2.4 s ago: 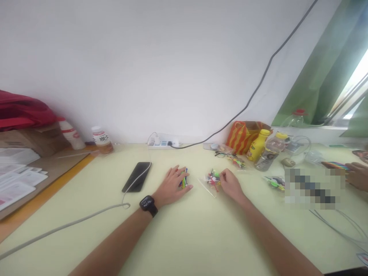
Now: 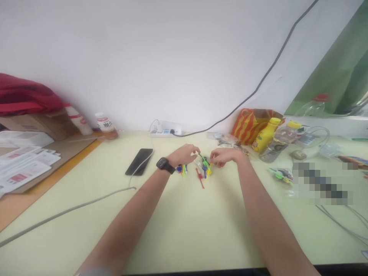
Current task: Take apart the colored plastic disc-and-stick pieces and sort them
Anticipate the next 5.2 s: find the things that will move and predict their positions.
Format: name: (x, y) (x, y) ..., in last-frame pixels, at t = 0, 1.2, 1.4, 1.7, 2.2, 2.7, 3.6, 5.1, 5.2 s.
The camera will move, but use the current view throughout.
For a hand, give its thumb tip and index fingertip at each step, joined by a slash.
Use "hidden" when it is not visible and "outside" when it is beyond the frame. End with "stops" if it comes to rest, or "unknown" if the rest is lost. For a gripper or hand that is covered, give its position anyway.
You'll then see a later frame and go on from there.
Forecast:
red plastic disc: (200, 176) (200, 176) (200, 176) (200, 176) (200, 176) (200, 176) (201, 169) (199, 151) (198, 153)
red plastic stick: (201, 179) (201, 179) (201, 179) (201, 179) (201, 179) (201, 179) (202, 172) (204, 144) (204, 146)
white plastic disc: hidden hidden hidden (198, 163) (194, 149) (197, 148) (193, 161) stops
white plastic stick: hidden hidden hidden (201, 164) (192, 148) (200, 147) hidden hidden hidden
left hand: (198, 157)/(200, 154) (195, 162)/(201, 160) (197, 169)/(201, 165) (200, 167)/(197, 164) (200, 154)/(199, 151) (200, 155)/(197, 152) (194, 152)/(195, 152) (199, 156)/(197, 156) (199, 158)/(197, 158)
right hand: (208, 165)/(212, 163) (203, 161)/(203, 157) (204, 164)/(202, 159) (214, 164)/(210, 159) (213, 168)/(211, 164) (198, 152)/(196, 150) (199, 173)/(203, 171) (201, 152)/(201, 152) (202, 153)/(202, 152)

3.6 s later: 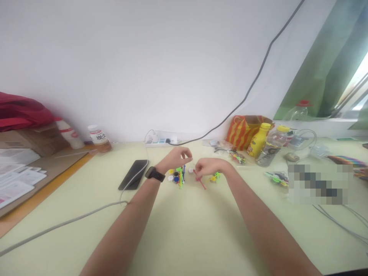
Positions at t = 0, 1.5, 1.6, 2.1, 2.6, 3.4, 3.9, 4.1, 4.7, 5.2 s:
red plastic disc: (198, 178) (195, 159) (195, 160) (194, 169) stops
red plastic stick: (200, 180) (200, 152) (200, 154) (200, 163) (204, 163) stops
blue plastic disc: (213, 172) (213, 172) (213, 172) hidden hidden (204, 146) (196, 150) (196, 152) (192, 164) (190, 174)
blue plastic stick: (210, 172) (210, 172) (210, 172) (210, 172) (210, 172) (204, 148) (197, 151) (197, 154) hidden hidden
yellow plastic disc: (213, 179) (213, 179) (213, 179) (213, 179) (213, 179) (213, 179) (213, 179) (213, 179) (213, 179) (207, 169)
left hand: (191, 160)/(191, 160) (196, 164)/(194, 164) (196, 166)/(194, 166) (195, 174)/(197, 174) (195, 174)/(195, 169) (202, 156)/(201, 150) (195, 154)/(197, 150) (197, 155)/(198, 153) (193, 180)/(193, 176) (192, 175)/(192, 168)
right hand: (197, 181)/(201, 179) (198, 160)/(198, 160) (199, 161)/(199, 160) (200, 170)/(199, 163) (215, 176)/(215, 169) (200, 150)/(207, 149) (197, 150)/(195, 150) (198, 155)/(197, 152) (210, 167)/(208, 163) (210, 177)/(210, 174)

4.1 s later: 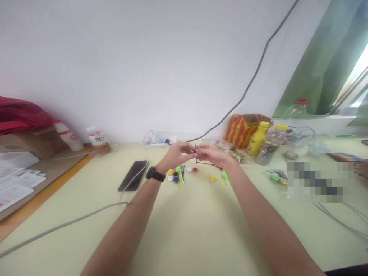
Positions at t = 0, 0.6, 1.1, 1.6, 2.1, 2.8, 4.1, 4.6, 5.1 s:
blue plastic disc: (195, 152) (192, 163) (189, 173) stops
blue plastic stick: (196, 153) hidden hidden (214, 167) stops
yellow plastic disc: (213, 179) (213, 179) (207, 168) (201, 159) (198, 159) hidden (195, 173) stops
yellow plastic stick: (209, 176) (209, 176) (208, 173) (201, 158) (199, 156) (204, 175) stops
black plastic stick: hidden hidden hidden hidden hidden hidden (197, 153) (203, 162) (205, 164)
left hand: (196, 155)/(197, 152) (193, 180)/(193, 176) (191, 174)/(192, 168) (198, 166)/(197, 159) (200, 167)/(197, 166) (198, 177)/(199, 174) (198, 156)/(199, 153) (196, 179)/(194, 176) (193, 183)/(190, 176)
right hand: (197, 155)/(196, 152) (209, 166)/(208, 162) (209, 177)/(210, 174) (203, 160)/(201, 159) (201, 158)/(198, 158) (217, 164)/(217, 159) (199, 155)/(198, 153) (206, 167)/(205, 165) (197, 177)/(193, 172)

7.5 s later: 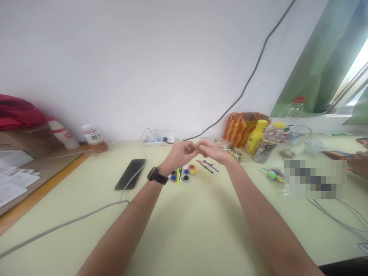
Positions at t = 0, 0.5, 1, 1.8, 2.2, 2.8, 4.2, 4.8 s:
red plastic stick: (201, 161) hidden hidden hidden hidden (203, 176) (198, 176) (198, 176)
blue plastic stick: (211, 166) (211, 166) (210, 173) (210, 186) (212, 185) (221, 177) (201, 176) (199, 177)
yellow plastic stick: (202, 173) hidden hidden (202, 178) hidden hidden (192, 179) (192, 179)
green plastic disc: (196, 145) (193, 159) (188, 176) stops
left hand: (200, 152)/(199, 153) (199, 185)/(198, 182) (198, 181)/(200, 169) (202, 171)/(201, 164) (202, 173)/(201, 171) (201, 173)/(203, 173) (185, 166)/(184, 160) (181, 165)/(179, 161)
right hand: (200, 150)/(198, 151) (200, 163)/(200, 158) (201, 172)/(202, 165) (208, 187)/(212, 182) (211, 189)/(213, 185) (220, 180)/(223, 177) (192, 169)/(196, 167) (189, 172)/(192, 167)

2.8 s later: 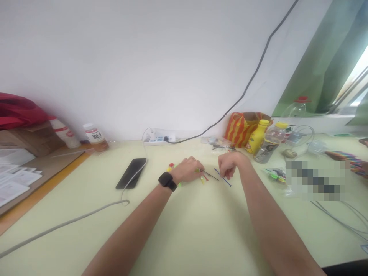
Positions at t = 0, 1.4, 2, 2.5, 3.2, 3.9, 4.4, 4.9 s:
clear plastic bag: (236, 155) (236, 155) (236, 155) (236, 155) (236, 155) (228, 163) (221, 170) (217, 148)
red plastic stick: (204, 176) (199, 176) (199, 176) (193, 178) hidden hidden hidden hidden
blue plastic stick: (223, 177) (203, 176) (200, 177) (196, 179) hidden hidden hidden hidden
black plastic stick: (211, 176) (211, 176) (211, 176) (191, 177) hidden hidden hidden hidden
left hand: (202, 173)/(205, 172) (186, 166)/(185, 159) (182, 164)/(180, 160) (177, 170)/(173, 168) (199, 169)/(199, 168) (195, 173)/(192, 174) (200, 166)/(200, 161) (205, 168)/(205, 162)
right hand: (222, 180)/(225, 177) (193, 169)/(198, 167) (190, 171)/(194, 167) (188, 171)/(190, 167) (234, 157)/(235, 153) unknown

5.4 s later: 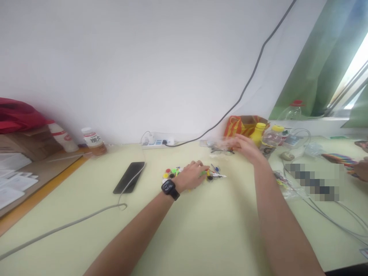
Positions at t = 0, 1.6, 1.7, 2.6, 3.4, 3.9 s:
green disc-and-stick piece: (205, 172) hidden hidden (199, 157) (206, 172) (206, 172)
black disc-and-stick piece: (210, 177) (225, 186) (234, 190) hidden (239, 191) (239, 191)
red disc-and-stick piece: hidden (209, 173) (215, 176) (222, 176) (221, 173) (221, 171)
left hand: (206, 175)/(211, 169) (198, 155)/(194, 154) (197, 155)/(194, 155) (200, 162)/(198, 163) (197, 171)/(198, 171) (198, 169)/(199, 167)
right hand: (236, 140)/(233, 137) (216, 185)/(209, 176) (223, 186)/(216, 177) (200, 159)/(199, 161) (224, 176)/(222, 172) (224, 175)/(223, 172)

